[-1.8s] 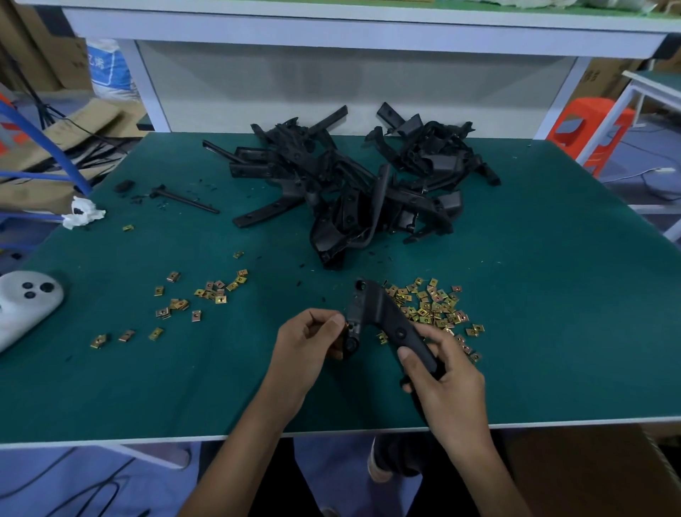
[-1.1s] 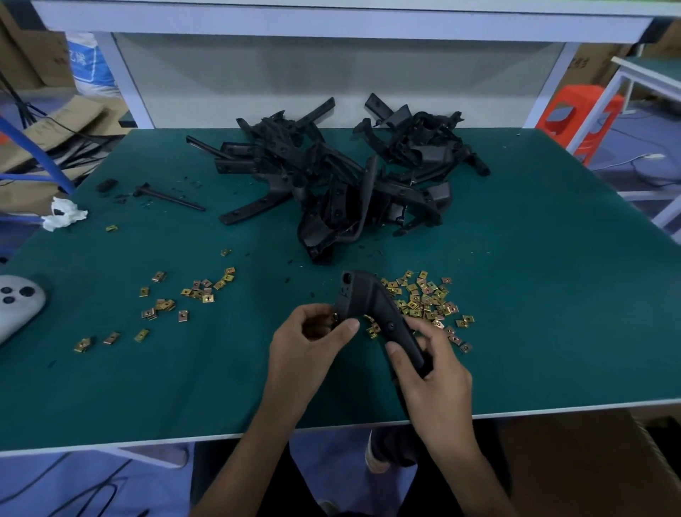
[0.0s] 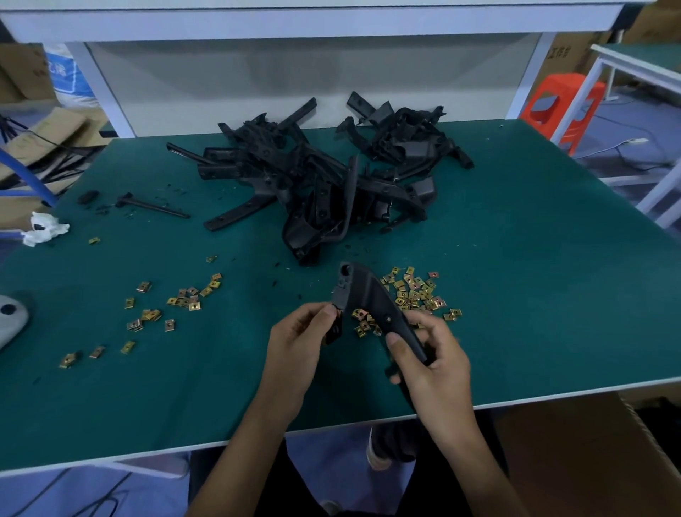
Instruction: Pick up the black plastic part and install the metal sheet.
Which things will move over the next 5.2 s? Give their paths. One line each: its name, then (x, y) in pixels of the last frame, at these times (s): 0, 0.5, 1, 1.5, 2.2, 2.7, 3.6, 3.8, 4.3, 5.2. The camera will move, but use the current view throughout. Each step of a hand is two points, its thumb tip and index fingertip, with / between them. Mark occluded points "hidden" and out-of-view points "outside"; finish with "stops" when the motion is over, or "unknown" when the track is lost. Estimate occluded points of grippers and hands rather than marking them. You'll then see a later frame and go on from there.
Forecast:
black angled plastic part: (379, 304) (409, 292) (423, 286) (419, 289) (369, 309) (368, 317) (415, 291) (407, 290) (374, 306) (359, 322)
small brass metal clip: (336, 310) (295, 303) (213, 316) stops
small brass metal clip: hidden hidden hidden hidden (316, 316) (321, 325) (393, 269) (381, 274) (332, 313) (319, 338)
left hand: (330, 307)/(343, 317) (284, 303)/(293, 306) (321, 322)/(320, 317) (374, 320)/(375, 327) (319, 319)/(322, 301) (322, 333)/(319, 301) (370, 329)/(362, 321) (346, 311)/(348, 319) (310, 307)/(313, 302) (308, 308)/(303, 295)
right hand: (392, 337)/(401, 318) (416, 323)/(426, 310) (428, 318)/(435, 307) (421, 320)/(431, 307) (384, 339)/(391, 320) (383, 341)/(385, 323) (422, 316)/(427, 307) (416, 319)/(420, 310) (388, 333)/(395, 319) (377, 341)/(380, 324)

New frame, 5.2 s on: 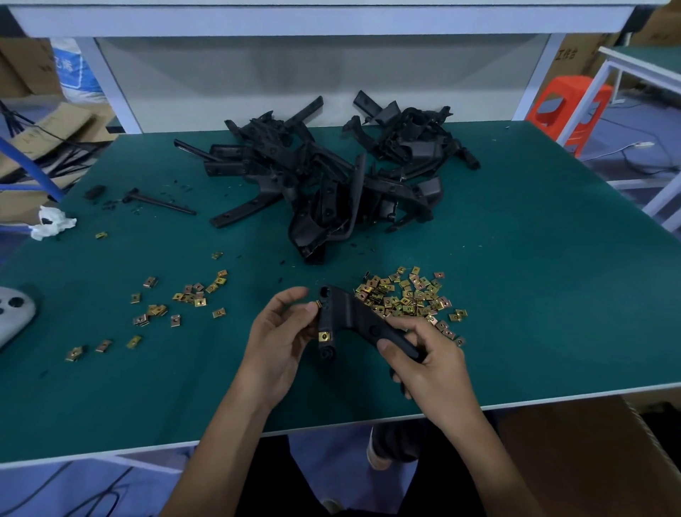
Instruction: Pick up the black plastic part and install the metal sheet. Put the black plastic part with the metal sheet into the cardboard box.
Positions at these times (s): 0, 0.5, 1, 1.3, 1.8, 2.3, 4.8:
black angled plastic part: (365, 321) (367, 325) (365, 328) (363, 328) (362, 328) (366, 337) (668, 414)
small brass metal clip: (325, 336) (328, 340) (328, 342) (326, 342) (328, 341) (332, 350) hidden
left hand: (313, 305)/(309, 293) (311, 309)/(306, 295) (314, 310)/(309, 296) (311, 309)/(305, 293) (313, 310)/(310, 294) (318, 319)/(317, 291) (294, 305)/(311, 313)
right hand: (383, 340)/(386, 323) (386, 341)/(387, 326) (384, 343)/(382, 328) (384, 341)/(383, 330) (384, 341)/(382, 331) (383, 348)/(382, 339) outside

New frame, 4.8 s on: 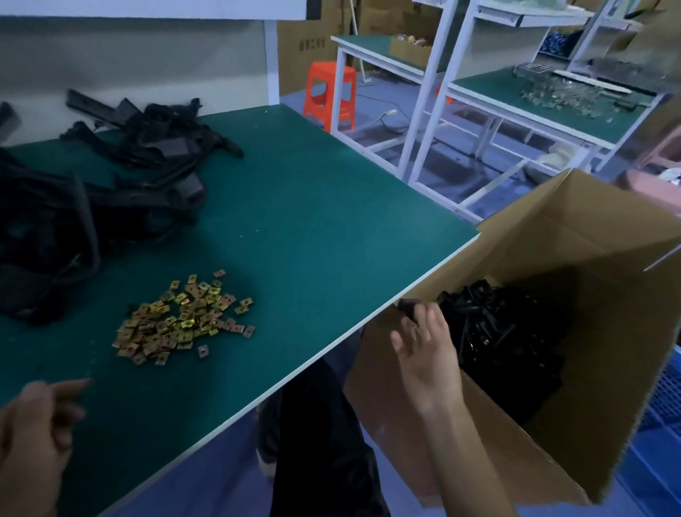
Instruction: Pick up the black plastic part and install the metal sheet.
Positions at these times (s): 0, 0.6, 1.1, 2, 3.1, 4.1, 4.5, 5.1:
black angled plastic part: (85, 226) (85, 226) (89, 214) (166, 294) (143, 344) (136, 360) (140, 360) (145, 356)
small brass metal clip: hidden hidden hidden hidden (23, 376) (58, 372) (60, 372) (65, 373)
left hand: (44, 385)/(86, 379) (44, 383)/(83, 383) (31, 382)/(75, 394) (147, 354)/(137, 339) (31, 383)/(27, 374) (54, 376)/(60, 364) (54, 376)/(58, 367) (100, 377)/(66, 359)
right hand: (427, 312)/(426, 304) (227, 278)/(218, 272) (115, 238)/(71, 219) (167, 344)/(180, 313) (195, 375)/(181, 342) (190, 330)/(190, 320) (194, 332)/(197, 321) (200, 327)/(198, 318)

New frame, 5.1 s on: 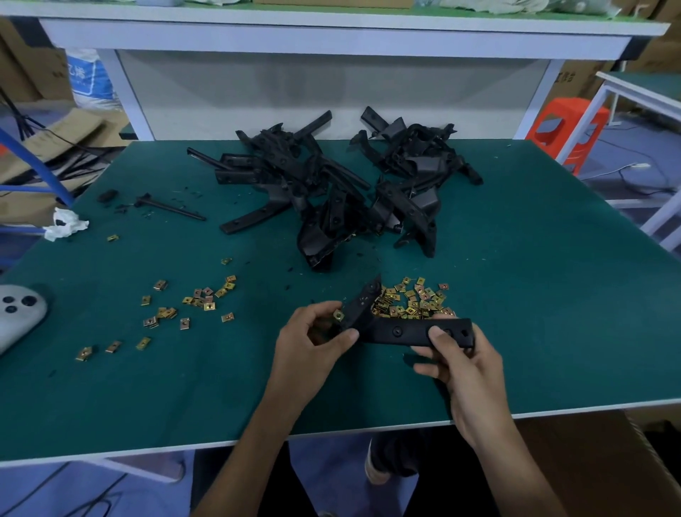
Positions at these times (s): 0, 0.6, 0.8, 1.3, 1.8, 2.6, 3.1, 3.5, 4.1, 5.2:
black angled plastic part: (388, 330) (393, 332) (407, 350) (402, 353) (402, 354) (391, 359) (387, 362) (384, 360) (380, 359) (378, 356)
small brass metal clip: (338, 316) (348, 319) (367, 343) (353, 354) (353, 355) (344, 362) (339, 367) (337, 363) (333, 361) hidden
small brass metal clip: hidden hidden hidden hidden hidden (321, 313) (329, 316) (341, 324) (339, 323) (335, 325)
left hand: (356, 330)/(342, 306) (335, 308)/(342, 306) (337, 316)/(345, 309) (382, 294)/(381, 281) (381, 289)/(376, 286) (324, 315)/(326, 301) (324, 316)/(330, 306) (340, 325)/(339, 318) (335, 325)/(337, 324) (351, 330)/(340, 316)
right hand: (433, 329)/(434, 320) (439, 329)/(437, 321) (452, 335)/(443, 328) (444, 337)/(439, 329) (444, 335)/(441, 327) (435, 338)/(429, 331) (429, 339)/(423, 332) (427, 339)/(423, 331) (423, 340)/(420, 332) (414, 337)/(413, 340)

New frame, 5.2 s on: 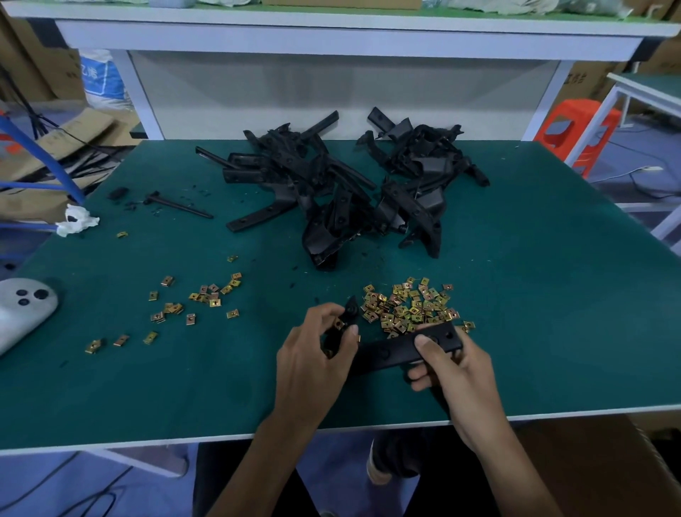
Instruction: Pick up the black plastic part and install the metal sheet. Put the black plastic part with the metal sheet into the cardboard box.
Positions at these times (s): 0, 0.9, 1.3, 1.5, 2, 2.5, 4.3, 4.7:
black angled plastic part: (381, 355) (356, 349) (370, 349) (371, 349) (367, 349) (374, 353) hidden hidden
small brass metal clip: hidden (306, 350) (323, 349) (323, 351) (320, 350) (327, 355) hidden hidden
left hand: (354, 328)/(343, 314) (297, 301)/(312, 316) (321, 308)/(336, 324) (326, 309)/(334, 333) (321, 310)/(336, 327) (329, 319)/(341, 334) unknown

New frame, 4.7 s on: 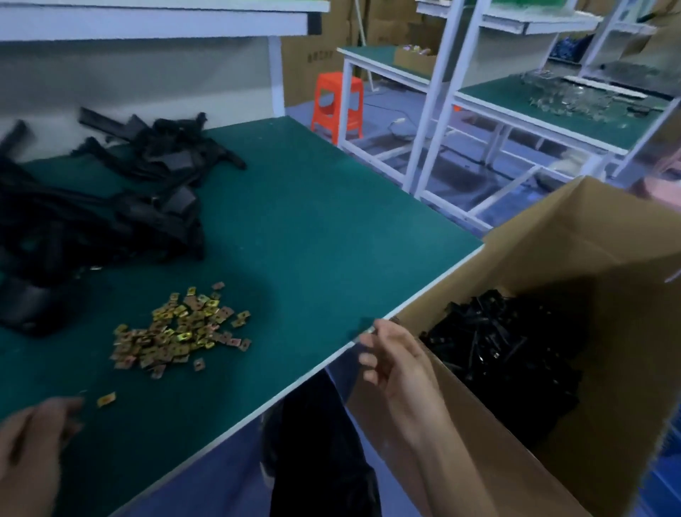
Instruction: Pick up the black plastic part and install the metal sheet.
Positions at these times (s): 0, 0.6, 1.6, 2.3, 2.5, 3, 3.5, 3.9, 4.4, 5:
black angled plastic part: (158, 219) (159, 219) (227, 376) (214, 339) (195, 349) (182, 354) (172, 360) (179, 360) (162, 370) (182, 351)
small brass metal clip: (106, 400) (106, 400) hidden (94, 381) (91, 383) (96, 392) (93, 400) (101, 402) (88, 424) (130, 385)

